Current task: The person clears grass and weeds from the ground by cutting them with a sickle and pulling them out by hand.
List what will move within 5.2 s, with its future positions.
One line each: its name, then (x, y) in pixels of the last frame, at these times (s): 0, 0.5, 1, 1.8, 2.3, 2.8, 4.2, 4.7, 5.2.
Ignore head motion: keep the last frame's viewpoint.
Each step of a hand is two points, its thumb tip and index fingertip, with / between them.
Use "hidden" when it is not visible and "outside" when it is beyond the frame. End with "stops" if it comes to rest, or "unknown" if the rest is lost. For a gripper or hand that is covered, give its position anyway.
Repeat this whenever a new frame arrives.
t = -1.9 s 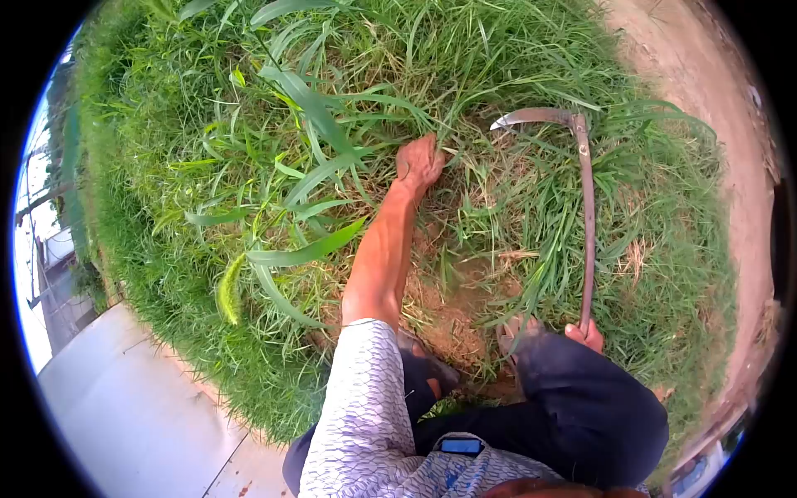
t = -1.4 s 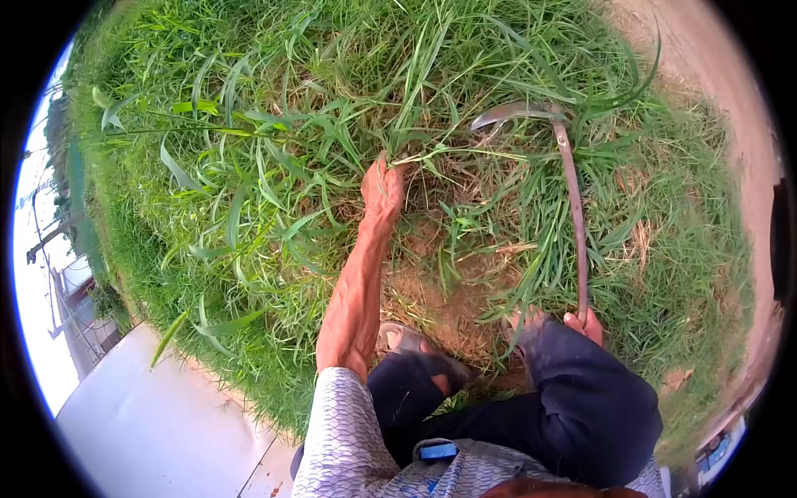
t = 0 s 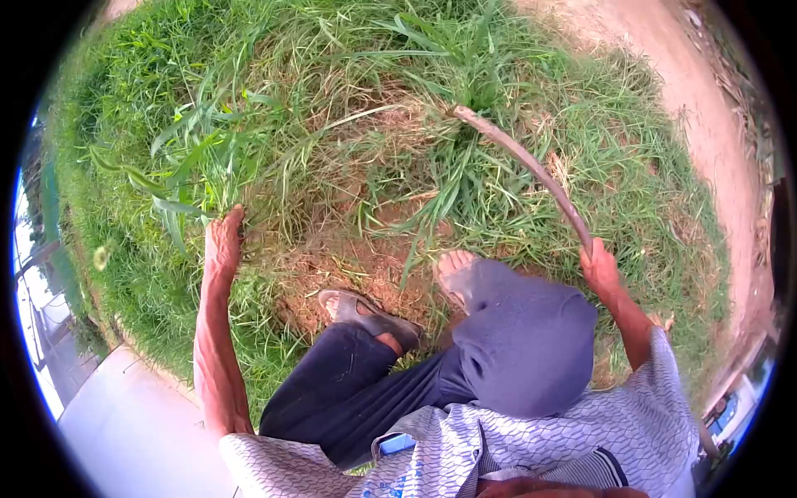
wooden-handled sickle: (538, 171) (497, 143) (522, 183) (497, 102) (589, 235) (538, 104) (589, 309) (688, 213) (464, 123)
handful of long thin grass: (228, 184) (334, 168) (352, 130) (442, 152) (437, 204) (423, 197) (559, 202) (465, 95) (313, 164)
left hand: (238, 206)/(244, 229) (351, 209)/(344, 222) (373, 182)/(351, 152) (450, 186)/(442, 167) (436, 255)/(430, 240) (419, 244)/(409, 228) (511, 226)/(525, 179) (469, 135)/(444, 127) (314, 206)/(301, 206)
right hand: (577, 248)/(588, 243) (499, 176)/(506, 173) (548, 234)/(551, 226) (516, 160)/(518, 154) (598, 282)/(601, 272) (558, 135)/(566, 131) (573, 349)/(576, 347) (620, 280)/(626, 273) (518, 228)/(524, 226)

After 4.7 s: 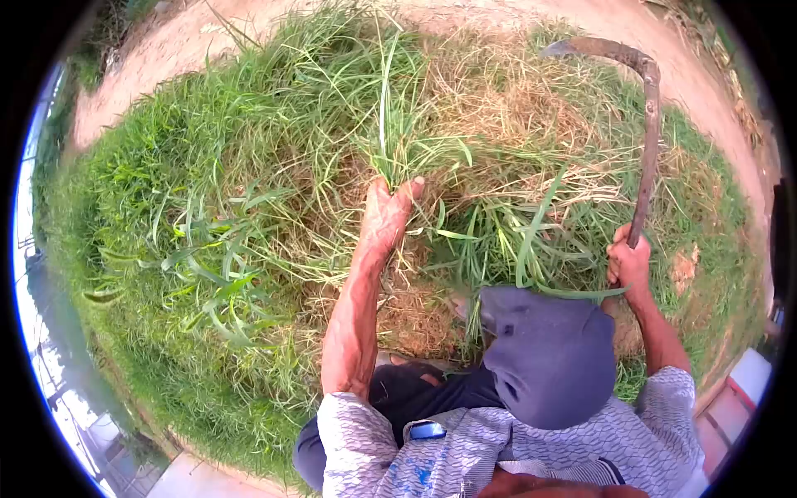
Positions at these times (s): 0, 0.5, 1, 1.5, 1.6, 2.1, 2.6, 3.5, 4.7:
wooden-handled sickle: (650, 149) (413, 171) (355, 240) (336, 230) (335, 231) (364, 204) (342, 217) (310, 250) (452, 240)
handful of long thin grass: (398, 149) (307, 249) hidden hidden hidden hidden hidden hidden hidden
bunch of broad-leaved foxtail weeds: (212, 255) (212, 255) (212, 255) (216, 269) (223, 275) (244, 291) (259, 324) (259, 345) (315, 300)
left hand: (416, 182)/(397, 181) (319, 285)/(308, 288) (307, 256)/(287, 240) (262, 280)/(261, 286) (262, 280)/(263, 287) (274, 296)/(269, 289) (298, 323)/(295, 324) (310, 345)/(302, 337) (346, 341)/(341, 336)
right hand: (611, 246)/(615, 237) (492, 243)/(500, 238) (380, 269)/(393, 265) (383, 270)/(395, 270) (376, 266)/(391, 267) (441, 264)/(453, 258) (413, 268)/(423, 267) (367, 280)/(379, 276) (543, 274)/(552, 263)

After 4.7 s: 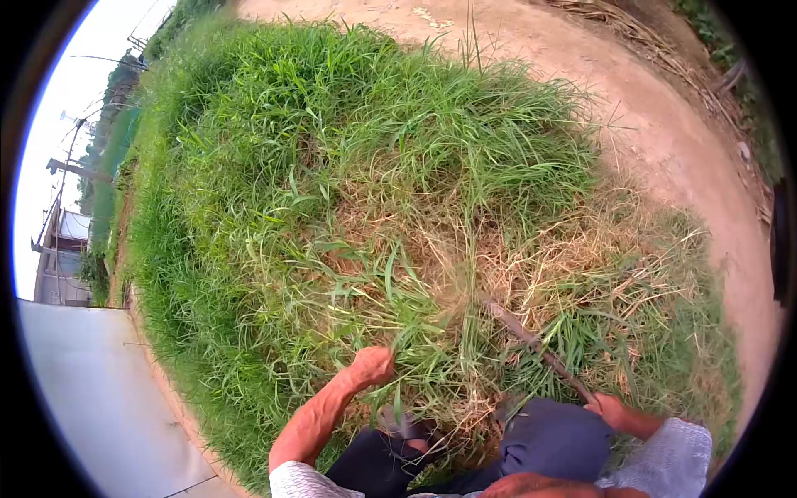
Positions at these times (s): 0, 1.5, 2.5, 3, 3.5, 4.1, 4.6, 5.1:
wooden-handled sickle: (533, 342) (449, 295) (450, 328) (496, 341) (425, 291) (414, 306) (466, 337) (396, 288)
bunch of broad-leaved foxtail weeds: (405, 317) (502, 324) (464, 367) (510, 404) (492, 358) (458, 355) (500, 378) (438, 361)
left hand: (391, 366)/(388, 359) (387, 416)/(388, 402) (476, 348)/(460, 339) (531, 382)/(518, 370) (445, 304)/(428, 303) (430, 310)/(422, 313) (491, 344)/(481, 349) (414, 285)/(400, 296)
right hand: (584, 409)/(592, 405) (500, 369)/(511, 366) (498, 394)/(495, 382) (549, 404)/(546, 393) (505, 389)/(503, 370) (487, 386)/(487, 382) (539, 415)/(543, 406) (475, 383)/(486, 381)

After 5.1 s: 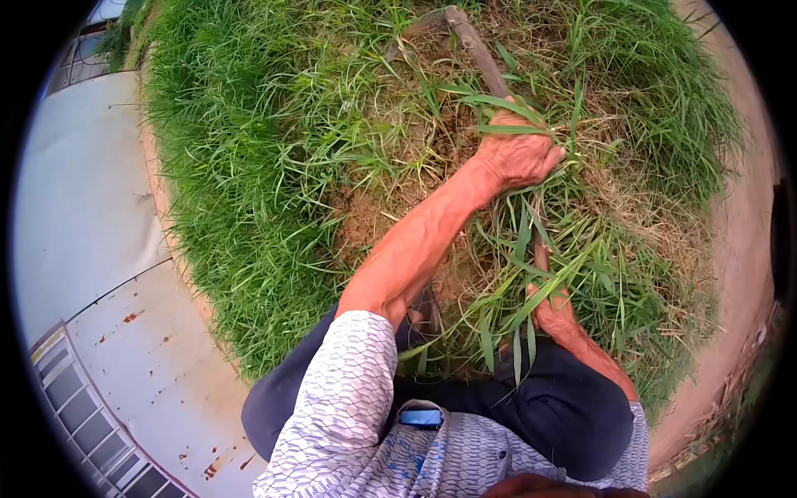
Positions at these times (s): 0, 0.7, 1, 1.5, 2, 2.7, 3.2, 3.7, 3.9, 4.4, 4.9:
wooden-handled sickle: (521, 134) (506, 178) (525, 210) (525, 130) (478, 150) (497, 186) (519, 237) (541, 209) (532, 208) (531, 207) (539, 197)
bunch of broad-leaved foxtail weeds: (548, 268) (560, 266) (570, 275) (563, 271) (540, 241) (548, 256) (570, 286) (561, 284) (555, 269) (553, 276) (558, 264)
left hand: (558, 152)/(530, 150) (538, 198)/(525, 197) (558, 231)/(541, 233) (569, 161)/(541, 157) (512, 159)/(494, 157) (524, 196)/(510, 198) (551, 256)/(537, 257) (454, 162)/(457, 132) (395, 145)/(373, 110) (399, 144)/(387, 148) (407, 125)/(378, 123)
right hand: (525, 295)/(533, 297) (530, 319)/(532, 304) (548, 355)/(548, 346) (539, 291)/(540, 284) (507, 292)/(506, 270) (518, 324)/(519, 317) (549, 373)/(553, 347) (545, 351)/(552, 334) (537, 341)/(540, 331) (530, 336)/(536, 325) (528, 335)/(532, 318)

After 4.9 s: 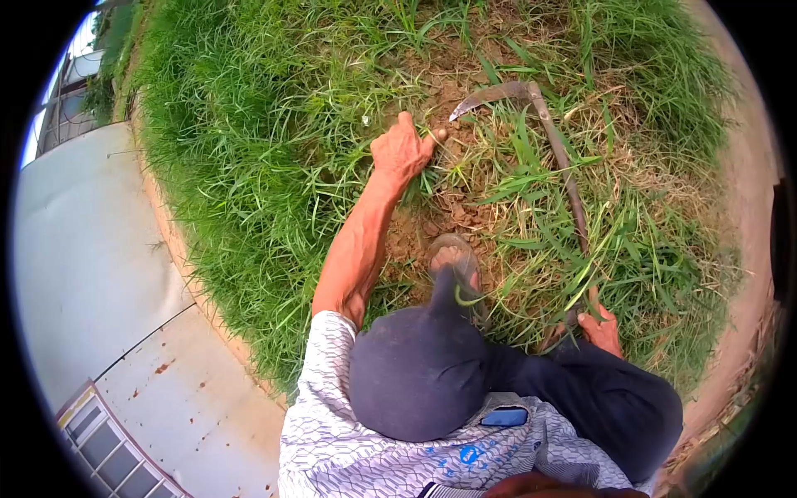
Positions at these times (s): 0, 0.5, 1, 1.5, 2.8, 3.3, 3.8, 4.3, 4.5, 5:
wooden-handled sickle: (569, 182) (567, 181) (565, 181) (566, 181) (570, 161) (530, 144) (541, 191) (484, 85) (485, 80) (514, 92)
bunch of broad-leaved foxtail weeds: (598, 243) (593, 244) (592, 245) (591, 244) (591, 248) (563, 244) (589, 249) (526, 196) (519, 185) (554, 204)
left hand: (438, 131)/(406, 133) (403, 116)/(390, 126) (395, 103)/(383, 107) (373, 103)/(382, 106) (422, 173)/(407, 174) (386, 176)/(390, 155) (385, 205)/(379, 199) (335, 116)/(332, 86) (329, 115)/(325, 105) (324, 119)/(325, 112)
right hand: (583, 316)/(582, 299) (580, 313)/(582, 308) (578, 309)/(582, 303) (576, 305)/(581, 296) (577, 299)/(589, 278) (572, 273)/(576, 263) (593, 319)/(598, 307) (535, 202)/(549, 206) (519, 194)/(534, 198) (554, 234)/(565, 233)

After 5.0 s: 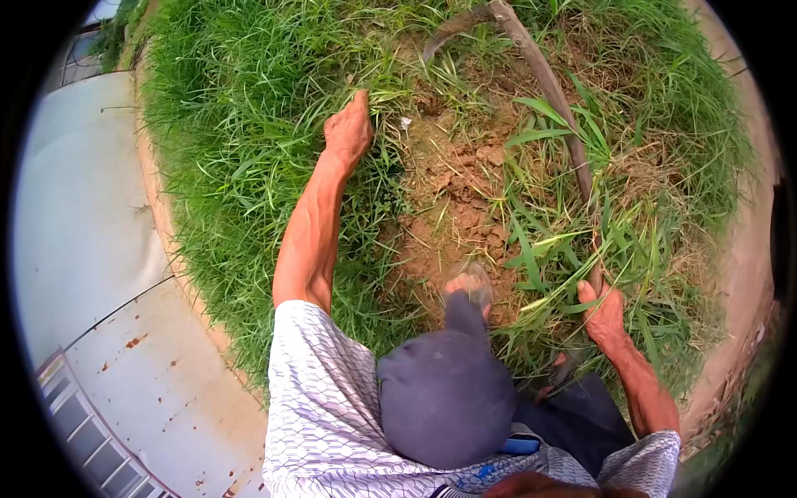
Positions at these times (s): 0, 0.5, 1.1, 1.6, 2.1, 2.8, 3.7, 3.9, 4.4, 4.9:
wooden-handled sickle: (572, 134) (540, 163) (575, 143) (520, 159) (530, 169) (499, 116) (499, 181) (503, 199) (520, 250) (523, 241)
bunch of broad-leaved foxtail weeds: (585, 255) (585, 241) (583, 254) (573, 222) (573, 221) (575, 210) (582, 238) (577, 246) (586, 255) (581, 238)
small tuft of green grass: (377, 96) (378, 94) (370, 105) (373, 117) (369, 127) (479, 136) (524, 178) (529, 202) (548, 251) hidden
left hand: (360, 111)/(361, 104) (379, 108)/(359, 69) (379, 115)/(369, 112) (369, 112)/(363, 86) (357, 115)/(352, 118) (461, 138)/(466, 117) (500, 183)/(505, 162) (505, 202)/(512, 182) (528, 256)/(528, 244) (400, 173)/(386, 150)
right hand: (581, 285)/(588, 284) (563, 283)/(566, 256) (578, 275)/(582, 260) (550, 282)/(553, 269) (566, 296)/(575, 290) (536, 261)/(539, 247) (541, 319)/(546, 311) (551, 336)/(550, 319) (571, 373)/(580, 362) (564, 363)/(576, 359)

